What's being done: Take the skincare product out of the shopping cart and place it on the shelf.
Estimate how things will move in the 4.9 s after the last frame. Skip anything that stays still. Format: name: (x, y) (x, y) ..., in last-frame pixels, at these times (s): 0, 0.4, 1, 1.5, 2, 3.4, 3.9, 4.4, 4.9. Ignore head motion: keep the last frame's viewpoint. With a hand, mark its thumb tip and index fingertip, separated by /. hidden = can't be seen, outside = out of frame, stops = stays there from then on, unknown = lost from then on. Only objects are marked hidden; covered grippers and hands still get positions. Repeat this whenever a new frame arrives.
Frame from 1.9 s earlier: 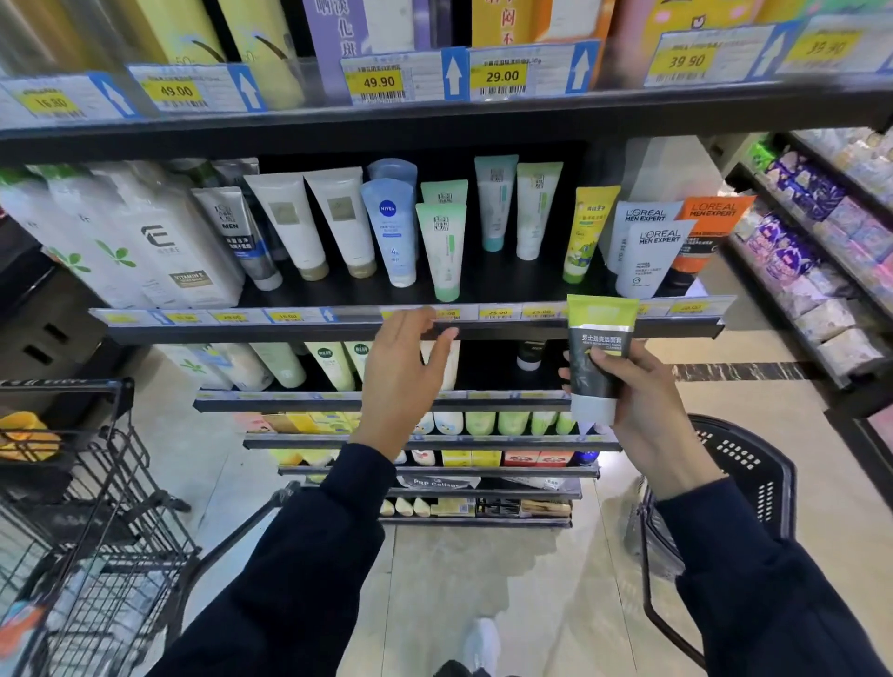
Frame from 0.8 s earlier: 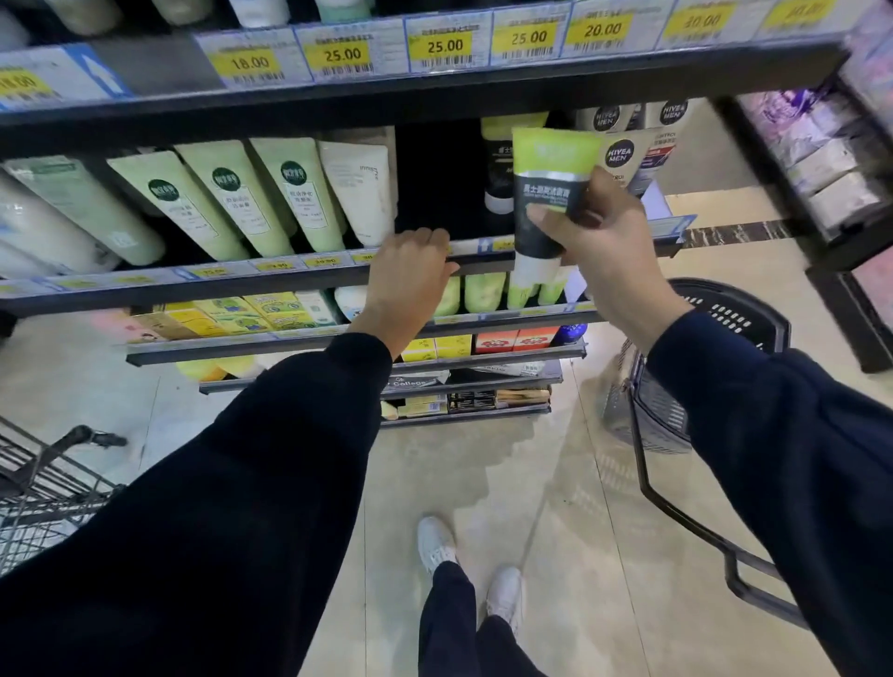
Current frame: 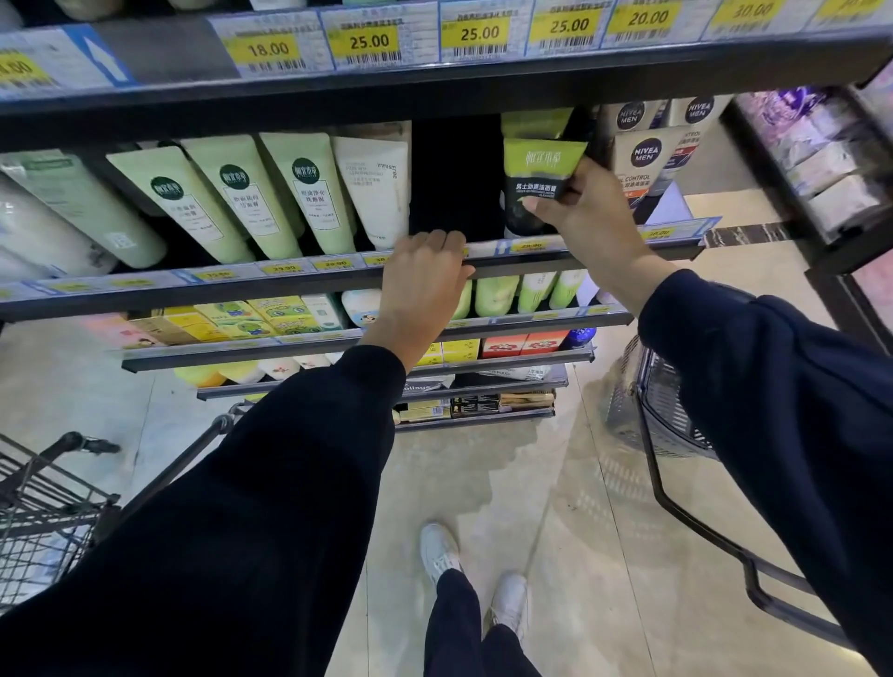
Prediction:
left hand: (464, 272)/(446, 256) (463, 270)/(447, 253) (463, 273)/(447, 256) (462, 284)/(445, 241) (187, 496)/(146, 455) outside outside outside outside
right hand: (526, 204)/(534, 167) (498, 205)/(538, 167) (515, 212)/(551, 175) (528, 260)/(556, 218) (309, 477)/(301, 364) outside outside outside outside

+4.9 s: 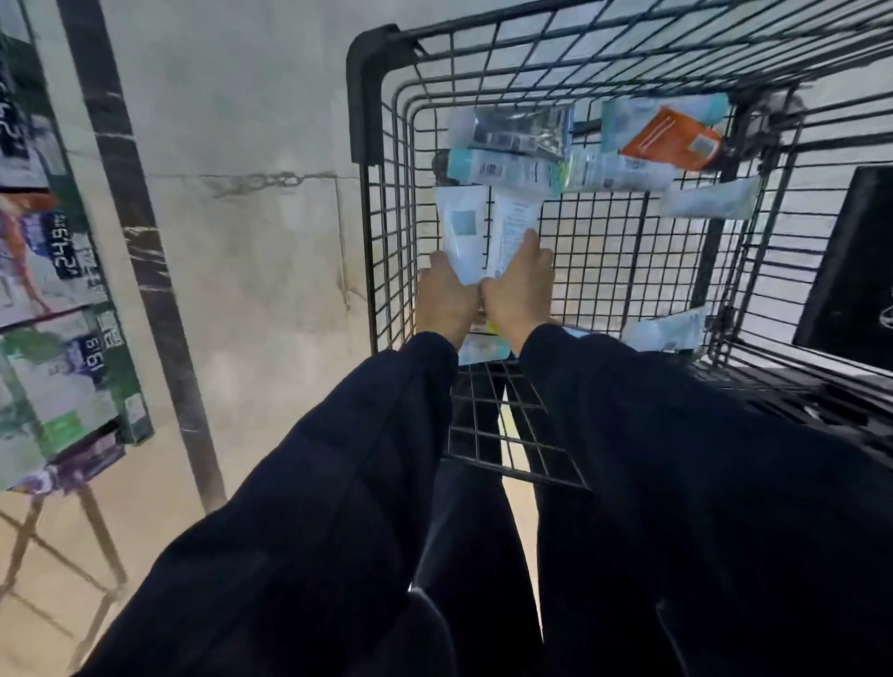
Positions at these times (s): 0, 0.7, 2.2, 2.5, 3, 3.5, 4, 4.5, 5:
white tube with gold cap: (463, 237) (502, 254) hidden outside outside hidden hidden hidden hidden
white tube with gold cap: (511, 235) (602, 273) outside outside outside outside outside outside outside
left hand: (484, 284)/(460, 265) (504, 313)/(481, 289) unknown
right hand: (491, 287)/(522, 240) (592, 309)/(583, 273) outside outside outside outside outside outside outside

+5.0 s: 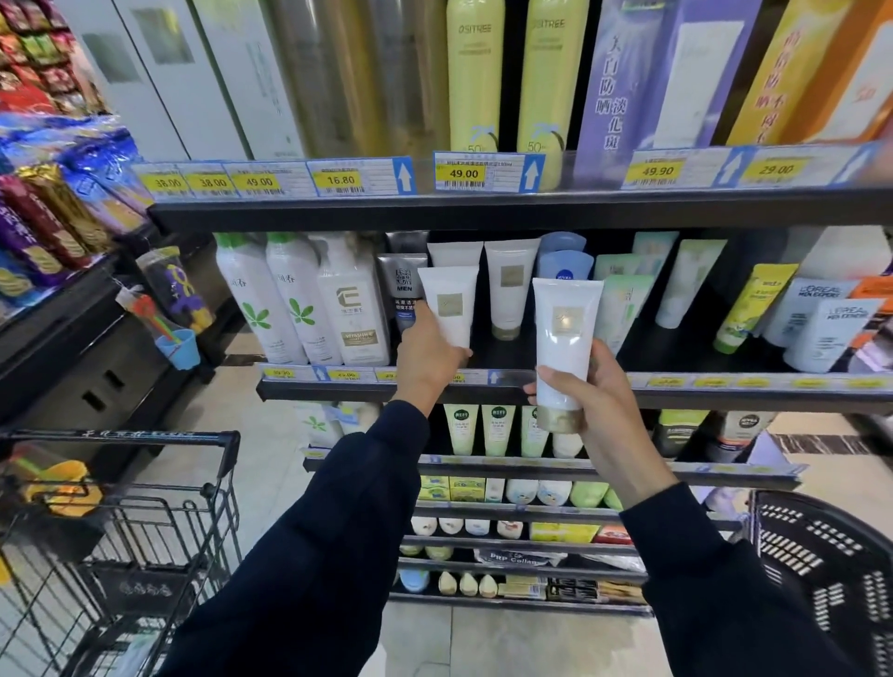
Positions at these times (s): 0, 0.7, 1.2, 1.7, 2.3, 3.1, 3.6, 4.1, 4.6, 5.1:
white tube with gold cap: (564, 352) (552, 349) (536, 300) (519, 315) stops
left hand: (468, 354)/(436, 318) (473, 359)/(439, 318) (460, 356)/(424, 327) (436, 376)/(417, 370) (432, 376)/(414, 368) (407, 413)/(391, 376) (304, 651)/(279, 632) outside outside outside
right hand: (542, 371)/(556, 339) (526, 369)/(546, 335) (504, 324)/(537, 285) (495, 339)/(522, 308) (496, 345)/(524, 324) (506, 411)/(517, 371) (392, 611)/(382, 555) outside outside outside

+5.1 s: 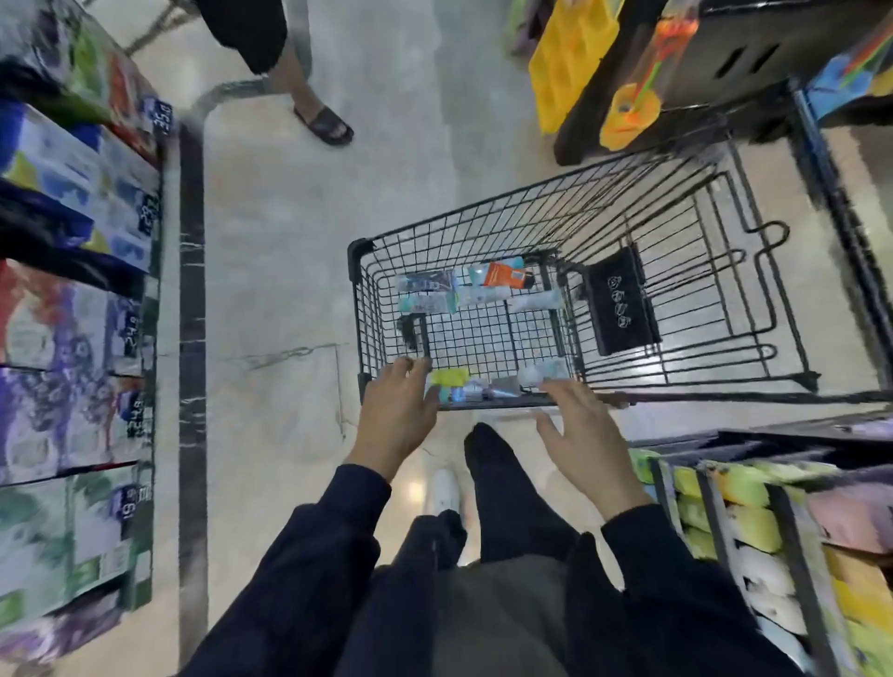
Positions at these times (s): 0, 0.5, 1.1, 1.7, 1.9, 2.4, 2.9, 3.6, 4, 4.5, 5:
light teal tube: (427, 302) (427, 302) (433, 298) (444, 311) (444, 292) (466, 229) (584, 276) outside outside outside outside
silver Nivea Men tube: (500, 389) (500, 389) (480, 387) (489, 354) (495, 329) (554, 252) (729, 388) outside outside outside outside
left hand: (435, 387)/(424, 363) (425, 331)/(423, 313) (411, 312)/(415, 295) (439, 324)/(438, 325) (442, 308)/(442, 306) (467, 268)/(465, 234) (561, 328)/(594, 285) outside outside outside outside
right hand: (541, 411)/(538, 388) (495, 364)/(492, 357) (490, 391)/(485, 380) (492, 342)/(489, 348) (503, 321)/(496, 323) (563, 259)/(565, 253) (755, 371)/(738, 380) outside outside outside outside

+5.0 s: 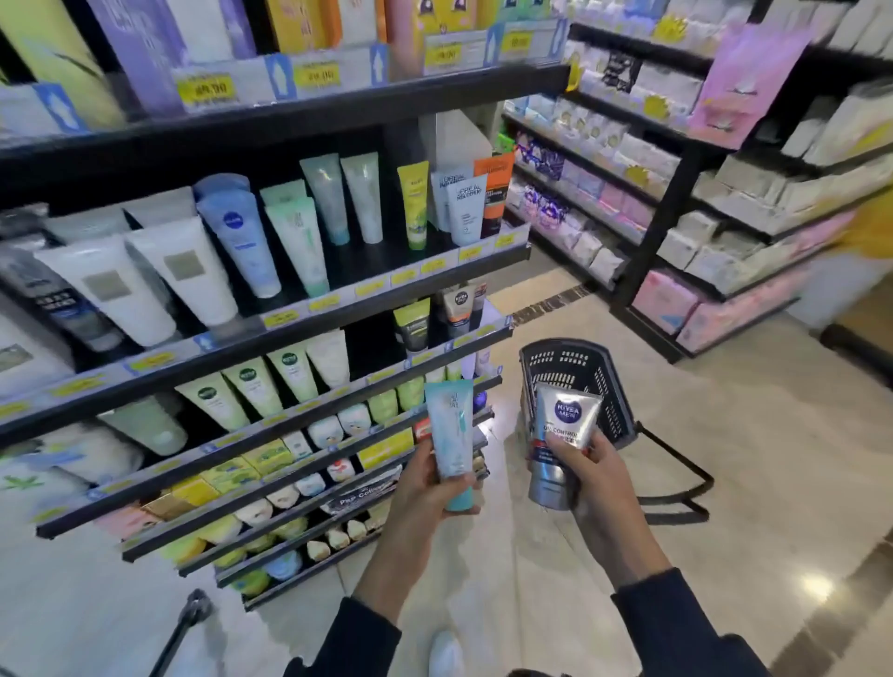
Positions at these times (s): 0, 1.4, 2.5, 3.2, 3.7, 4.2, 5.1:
light teal tube: (452, 441) (498, 393) (494, 401) (446, 359) (406, 297) (366, 224) (343, 216)
silver Nivea Men tube: (560, 445) (512, 287) (493, 293) (501, 287) stops
left hand: (479, 482)/(458, 436) (528, 414)/(493, 389) (522, 419)/(488, 400) (479, 379)/(449, 358) (448, 324)/(414, 294) (406, 254)/(369, 230) (362, 253)/(340, 237)
right hand: (545, 442)/(549, 418) (505, 292)/(501, 281) (490, 306)/(485, 292) (518, 299)/(515, 282) (451, 252)/(445, 236) (450, 261)/(444, 252) (447, 259)/(443, 252)

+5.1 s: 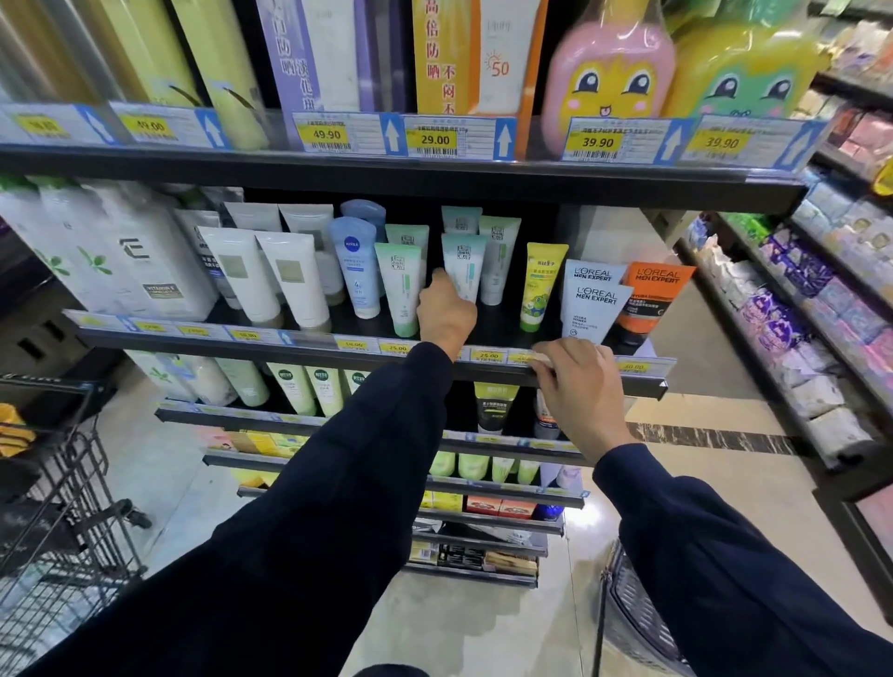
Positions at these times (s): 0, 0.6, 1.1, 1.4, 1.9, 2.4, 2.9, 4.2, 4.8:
left hand: (462, 313)/(449, 289) (457, 301)/(452, 284) (456, 299)/(452, 282) (458, 301)/(448, 286) (468, 330)/(460, 316) (362, 419)/(334, 402) (60, 594)/(40, 591) outside outside
right hand: (542, 359)/(542, 349) (549, 359)/(543, 351) (553, 362)/(544, 353) (557, 363)/(544, 351) (555, 366)/(543, 351) (417, 394)/(409, 366) (166, 523)/(171, 491) outside outside

